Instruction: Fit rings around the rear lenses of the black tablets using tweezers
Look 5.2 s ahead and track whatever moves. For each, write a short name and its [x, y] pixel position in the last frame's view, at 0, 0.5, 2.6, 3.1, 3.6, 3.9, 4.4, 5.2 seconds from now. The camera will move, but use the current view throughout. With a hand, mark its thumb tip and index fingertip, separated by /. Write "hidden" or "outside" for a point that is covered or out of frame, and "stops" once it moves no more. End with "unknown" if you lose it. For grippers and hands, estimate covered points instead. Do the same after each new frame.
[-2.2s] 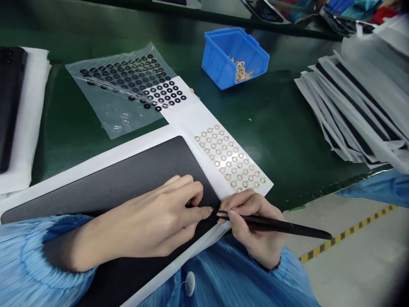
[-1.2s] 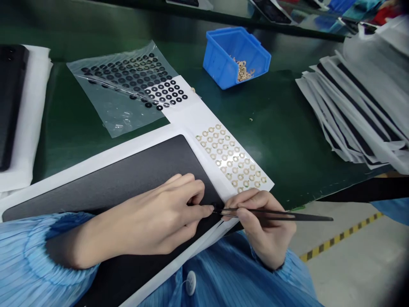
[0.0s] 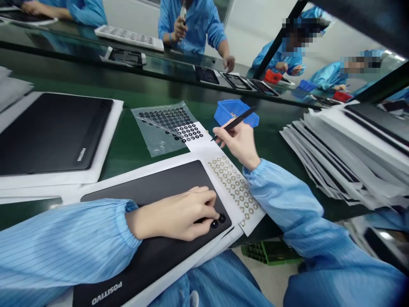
black tweezers: [234, 123] [187, 127] [225, 147] [252, 140] [284, 149] [240, 147] [233, 151] [261, 205]
black tablet with white liner: [153, 226] [153, 226] [177, 184] [115, 158] [46, 129] [58, 128] stops
right hand: [214, 129]/[217, 136] [176, 128]/[183, 135] [210, 160]/[218, 162] [235, 143]/[232, 152] [267, 132]/[253, 158] [226, 142]/[228, 153] [220, 147]/[224, 154] [257, 200]/[250, 210]

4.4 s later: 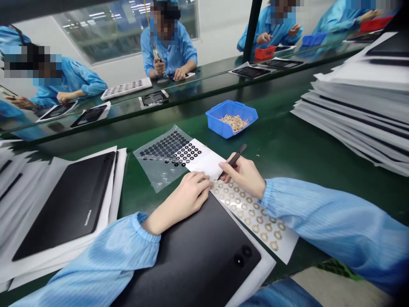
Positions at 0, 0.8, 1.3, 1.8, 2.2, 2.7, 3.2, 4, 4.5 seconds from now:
black tweezers: [232, 162] [284, 228] [283, 228] [282, 227] [281, 228] [293, 238] [294, 235] [291, 234] [294, 237]
left hand: [210, 188]/[216, 188] [226, 253]/[236, 245] [233, 276]/[250, 267] [235, 276]/[251, 265] [235, 277]/[251, 263] [237, 277]/[250, 255] [235, 274]/[245, 260] [235, 272]/[248, 258] [238, 278]/[252, 254]
right hand: [217, 163]/[225, 168] [273, 222]/[271, 235] [267, 222]/[267, 233] [266, 223]/[267, 235] [266, 225]/[266, 235] [264, 235]/[267, 239] [269, 233]/[272, 235] [267, 232]/[269, 238] [271, 237]/[270, 237]

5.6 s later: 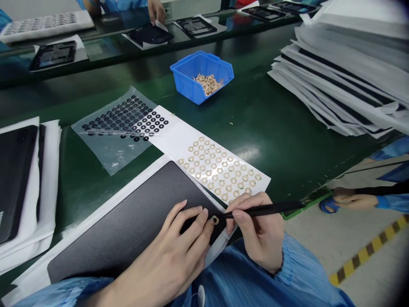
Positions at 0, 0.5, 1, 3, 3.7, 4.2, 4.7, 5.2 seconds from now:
black tweezers: [262, 210] [315, 137] [205, 32] [116, 135] [112, 111] [216, 199] [223, 201] [252, 201]
clear plastic sheet of black rings: [117, 128] [117, 128] [117, 128] [119, 134] [119, 134] [112, 135] stops
right hand: [234, 212]/[236, 213] [266, 142]/[262, 150] [196, 36]/[197, 48] [113, 141]/[123, 144] [115, 128]/[122, 133] [212, 217]/[215, 222] [218, 219]/[223, 224] [228, 204]/[223, 216]

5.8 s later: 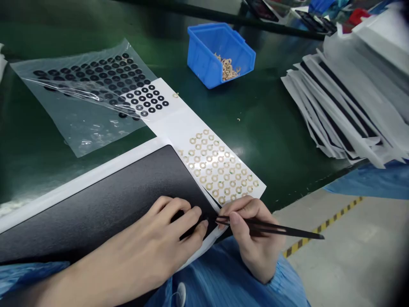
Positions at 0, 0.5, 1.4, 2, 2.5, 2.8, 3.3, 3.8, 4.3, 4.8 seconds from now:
black tweezers: [270, 228] [269, 230] [269, 228] [269, 226] [269, 226] [270, 228] [269, 226] [269, 228] [266, 227] [298, 175]
left hand: [192, 244]/[210, 225] [191, 241]/[206, 227] [188, 241]/[205, 228] [190, 241]/[205, 229] [191, 241]/[205, 228] [190, 241]/[205, 229] [189, 241]/[205, 229] [190, 242]/[205, 230] [191, 242]/[206, 230] [187, 234]/[194, 228]
right hand: [229, 213]/[238, 226] [228, 212]/[238, 228] [228, 211]/[237, 228] [228, 211]/[236, 227] [228, 210]/[236, 226] [228, 211]/[236, 226] [227, 210]/[235, 224] [228, 213]/[236, 228] [226, 212]/[233, 225] [222, 182]/[235, 196]

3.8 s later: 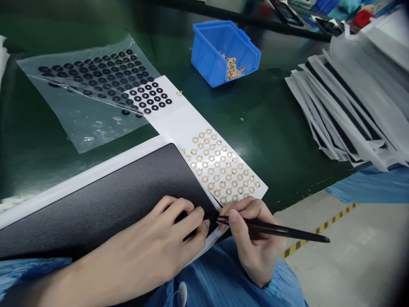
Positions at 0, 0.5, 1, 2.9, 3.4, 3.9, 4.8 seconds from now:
black tweezers: [273, 229] [270, 227] [309, 176] [198, 108] [207, 110] [239, 88] [211, 136]
black tablet with white liner: [113, 223] [113, 223] [113, 223] [162, 190] hidden hidden hidden
black lens ring: [213, 219] [210, 220] hidden [221, 215] hidden hidden hidden
left hand: [192, 241]/[207, 229] [194, 241]/[209, 229] [190, 233]/[197, 228] unknown
right hand: [230, 213]/[239, 228] [229, 212]/[236, 225] [229, 182]/[242, 196] [173, 133]/[192, 138] [179, 112]/[190, 131] [212, 72]/[205, 117] [194, 130]/[203, 140]

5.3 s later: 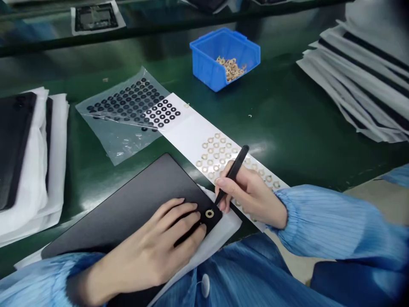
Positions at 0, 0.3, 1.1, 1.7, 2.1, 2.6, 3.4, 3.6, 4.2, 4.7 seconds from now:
black tweezers: [232, 175] [230, 177] [233, 177] [242, 178] [245, 187] [245, 198] outside [161, 74] [155, 115] [109, 91]
clear plastic sheet of black rings: [123, 113] [123, 113] [123, 113] [123, 113] [123, 113] [123, 113] [123, 113] [123, 113] [126, 118] [138, 122]
left hand: [190, 244]/[204, 231] [193, 242]/[207, 227] [193, 240]/[208, 225] [197, 238]/[212, 217] [203, 240]/[213, 220] [196, 229]/[205, 212] [138, 163]/[142, 163] [102, 137]/[91, 143] [93, 124]/[99, 128] [102, 121]/[104, 124]
right hand: [212, 179]/[220, 187] [213, 181]/[219, 188] [214, 186]/[219, 192] [222, 187]/[223, 191] [222, 200]/[222, 196] [221, 214]/[225, 213] [223, 16]/[224, 23] [158, 80]/[167, 85] [149, 126]/[155, 127] [102, 104]/[114, 108]

